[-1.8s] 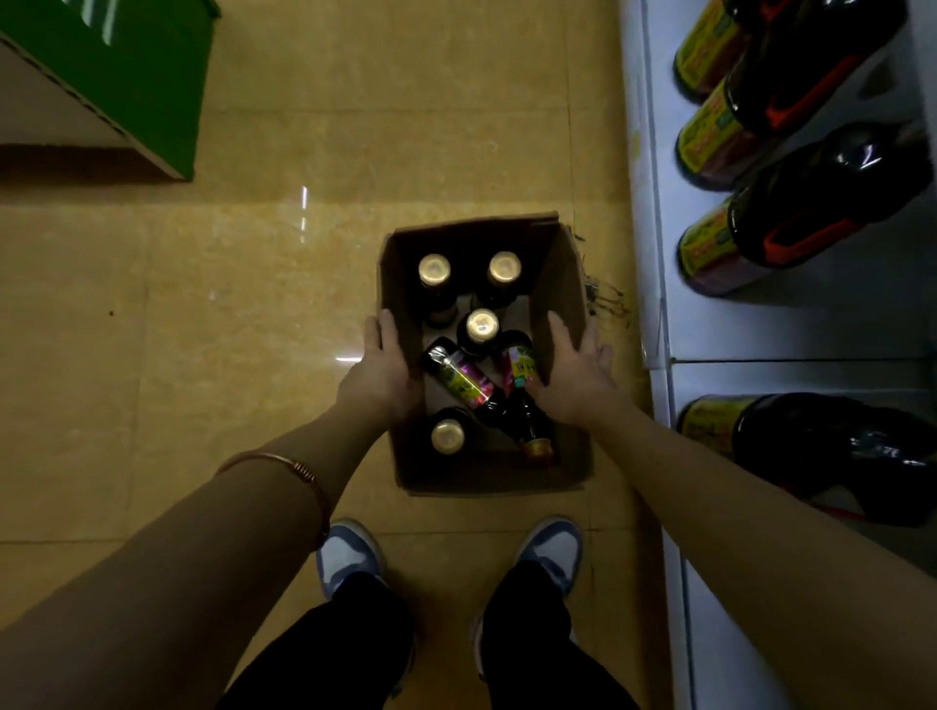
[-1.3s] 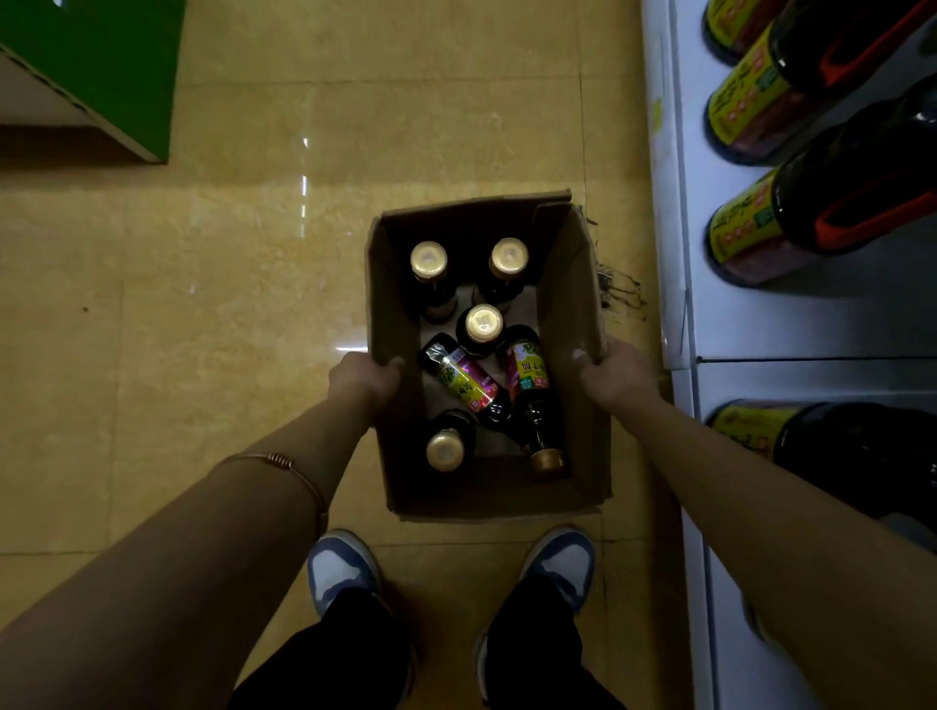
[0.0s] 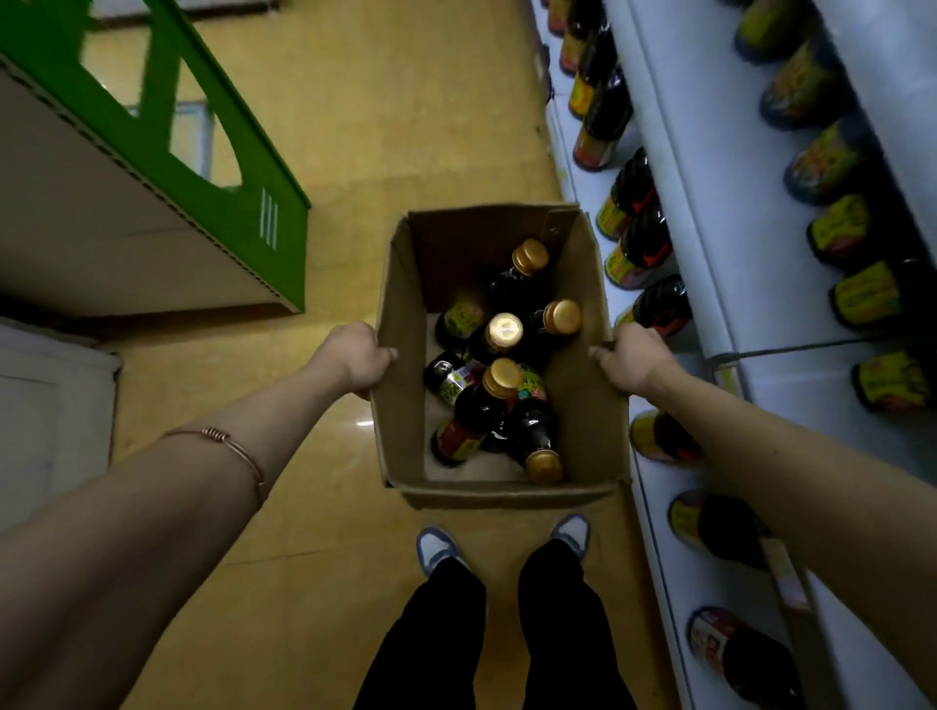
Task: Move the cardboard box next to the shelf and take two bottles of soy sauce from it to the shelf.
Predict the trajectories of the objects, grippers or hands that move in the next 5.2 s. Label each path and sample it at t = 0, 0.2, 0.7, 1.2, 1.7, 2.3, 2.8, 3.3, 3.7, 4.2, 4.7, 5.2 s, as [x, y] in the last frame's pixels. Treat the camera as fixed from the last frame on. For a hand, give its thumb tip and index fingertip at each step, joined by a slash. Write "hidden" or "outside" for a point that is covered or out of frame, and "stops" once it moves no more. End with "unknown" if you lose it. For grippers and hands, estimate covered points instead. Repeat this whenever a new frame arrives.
open brown cardboard box: [501, 356] [473, 326] [452, 191] outside outside outside outside outside outside outside [456, 0] [456, 0]
left hand: [397, 346]/[379, 371] [355, 316]/[341, 337] [349, 176]/[336, 195] outside outside outside outside outside outside outside outside outside
right hand: [589, 342]/[602, 352] [560, 302]/[578, 312] [531, 177]/[548, 191] outside outside outside outside outside outside outside outside outside

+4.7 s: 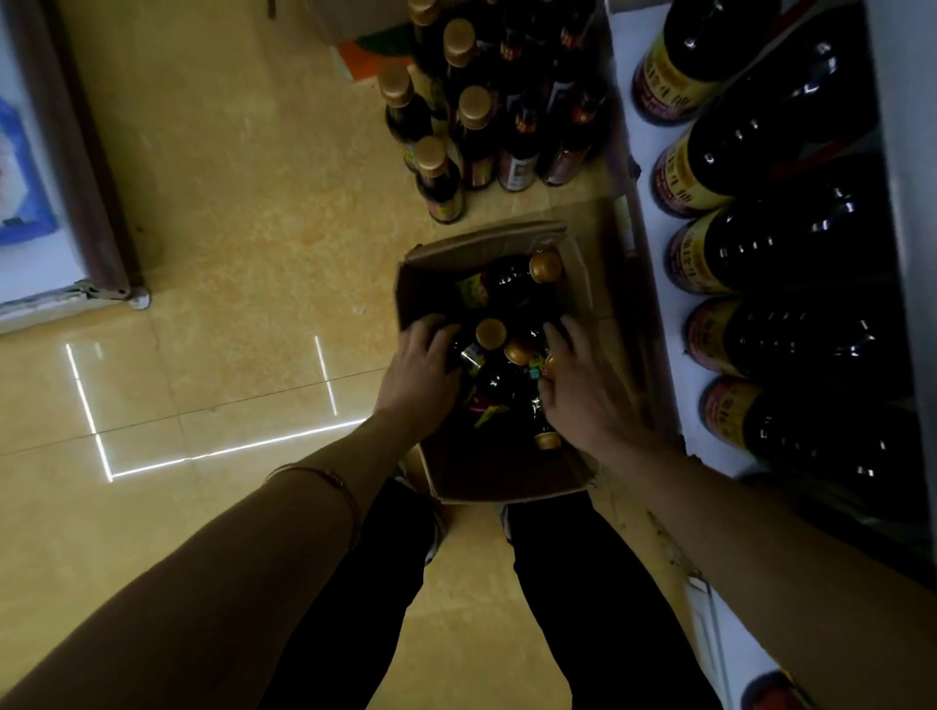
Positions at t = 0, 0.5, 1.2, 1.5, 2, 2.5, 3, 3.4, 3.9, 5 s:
gold-capped soy sauce bottle: [480, 348] [480, 348] [458, 351] [462, 347] [464, 303] [556, 14] hidden hidden hidden hidden
gold-capped soy sauce bottle: [536, 325] [536, 325] [535, 328] [548, 319] [721, 371] hidden hidden hidden hidden hidden
left hand: [458, 368]/[451, 317] [489, 354]/[491, 298] [490, 345]/[472, 301] [497, 349]/[481, 307] [539, 359]/[502, 316] unknown
right hand: [538, 373]/[549, 316] [556, 394]/[542, 341] [526, 335]/[553, 309] [542, 324]/[564, 318] [665, 386]/[742, 297] unknown

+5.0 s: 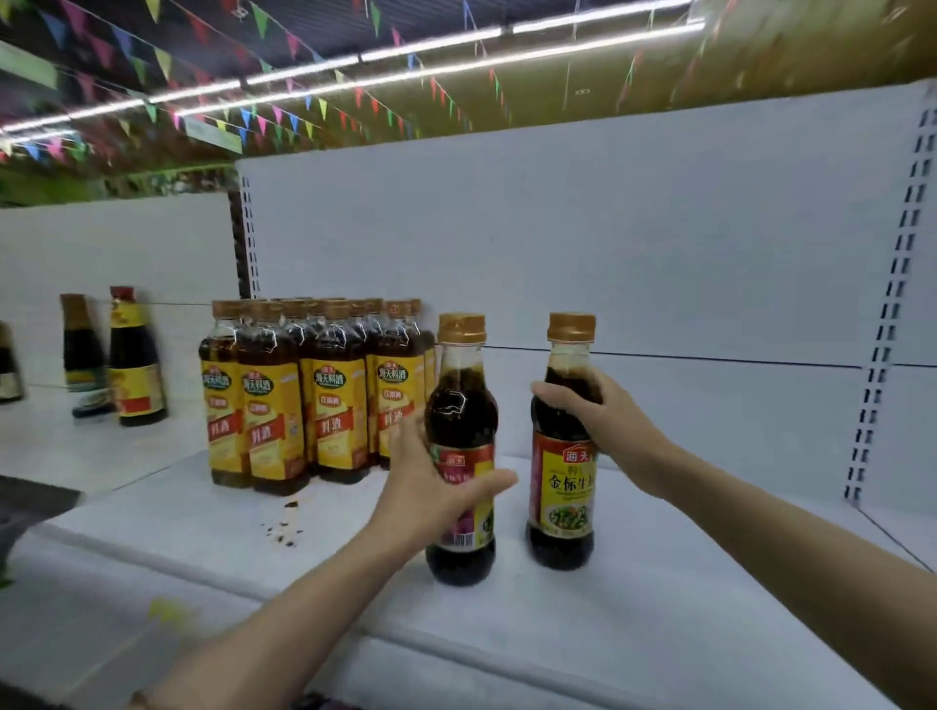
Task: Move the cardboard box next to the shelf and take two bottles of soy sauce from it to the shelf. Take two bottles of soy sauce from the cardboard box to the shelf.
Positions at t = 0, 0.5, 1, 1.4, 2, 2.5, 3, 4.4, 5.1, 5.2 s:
gold-capped soy sauce bottle: [461, 451] [452, 436] [459, 417] [459, 398] [455, 391] [455, 390] [461, 387] [468, 386] [482, 471] [482, 471]
gold-capped soy sauce bottle: [565, 444] [567, 443] [534, 418] [521, 403] [510, 396] [504, 393] [507, 391] [512, 389] [543, 477] [543, 477]
left hand: [516, 472]/[445, 406] [454, 488]/[454, 437] [485, 494]/[464, 444] [480, 461]/[446, 436] [471, 450]/[439, 430] [470, 449]/[437, 429] [475, 445]/[441, 415] [468, 447]/[441, 442] outside/[326, 690] outside
right hand: [527, 392]/[539, 381] [541, 509]/[557, 440] [512, 465]/[539, 420] [499, 446]/[531, 416] [484, 434]/[521, 413] [479, 429]/[516, 408] [484, 425]/[523, 407] [483, 430]/[518, 409] outside/[336, 626] outside

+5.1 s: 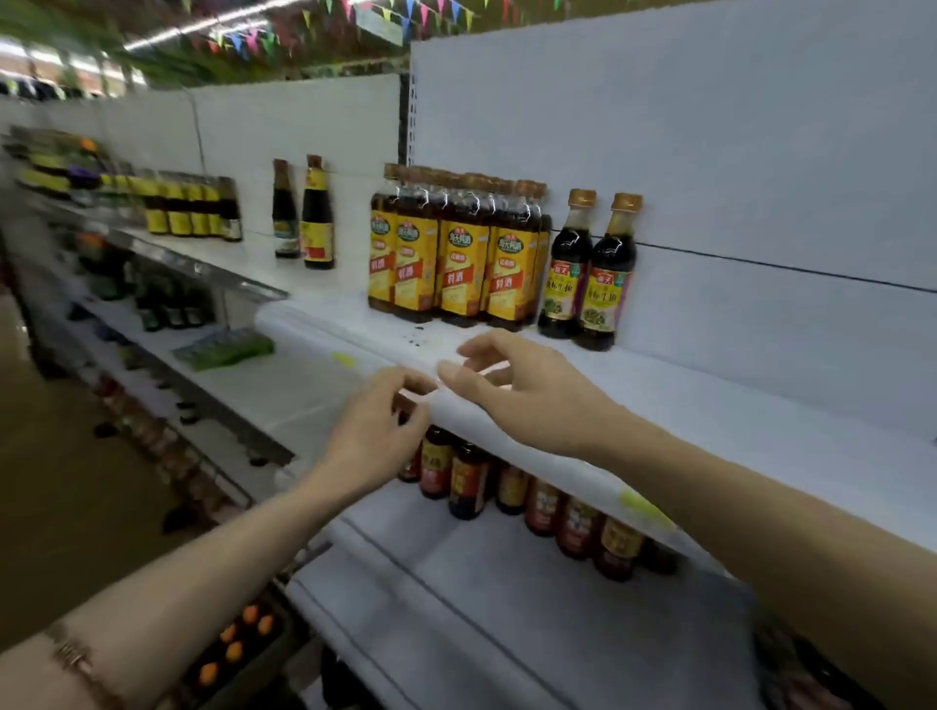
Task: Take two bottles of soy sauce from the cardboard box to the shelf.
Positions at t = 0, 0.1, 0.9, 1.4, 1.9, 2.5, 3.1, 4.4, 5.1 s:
left hand: [427, 401]/[438, 390] [391, 441]/[401, 423] outside outside outside outside outside outside [320, 699]/outside
right hand: [435, 356]/[452, 339] [372, 401]/[395, 377] outside/[229, 660] outside outside outside outside outside [361, 669]/[383, 641]

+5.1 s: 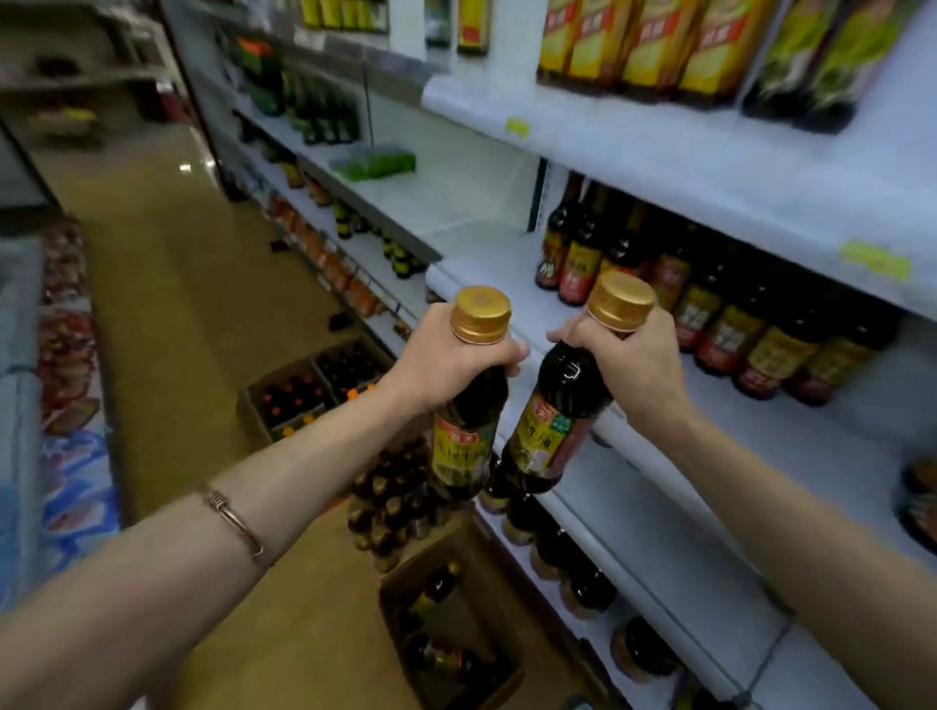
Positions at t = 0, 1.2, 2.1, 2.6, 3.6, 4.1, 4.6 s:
gold-capped soy sauce bottle: [468, 403] outside [810, 36] [814, 45] [779, 46] [788, 47] [789, 48]
gold-capped soy sauce bottle: [567, 398] outside [922, 11] [920, 20] [884, 28] [876, 29] [875, 28]
left hand: [525, 348]/[513, 364] outside outside [830, 64]/[819, 9] [800, 59]/[786, 25] [804, 61]/[785, 34] [803, 59]/[782, 34]
right hand: [564, 327]/[569, 332] outside outside [825, 100]/[870, 62] [819, 89]/[874, 67] stops

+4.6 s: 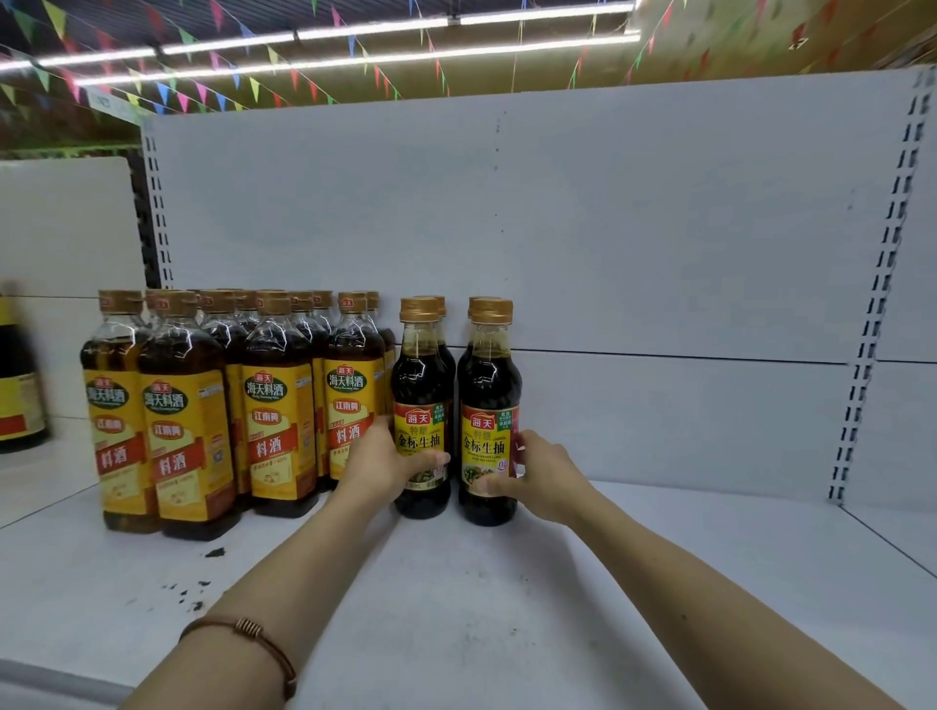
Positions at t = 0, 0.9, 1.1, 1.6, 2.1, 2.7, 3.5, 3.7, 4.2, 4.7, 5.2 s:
gold-capped soy sauce bottle: [422, 408] [404, 392] [404, 392] [404, 392] hidden hidden hidden hidden hidden hidden hidden
gold-capped soy sauce bottle: [488, 413] [542, 431] [542, 431] [542, 431] hidden hidden hidden hidden hidden hidden hidden
left hand: [447, 453]/[413, 422] [419, 628]/[419, 613] outside unknown
right hand: [473, 481]/[500, 441] [467, 619]/[442, 551] unknown

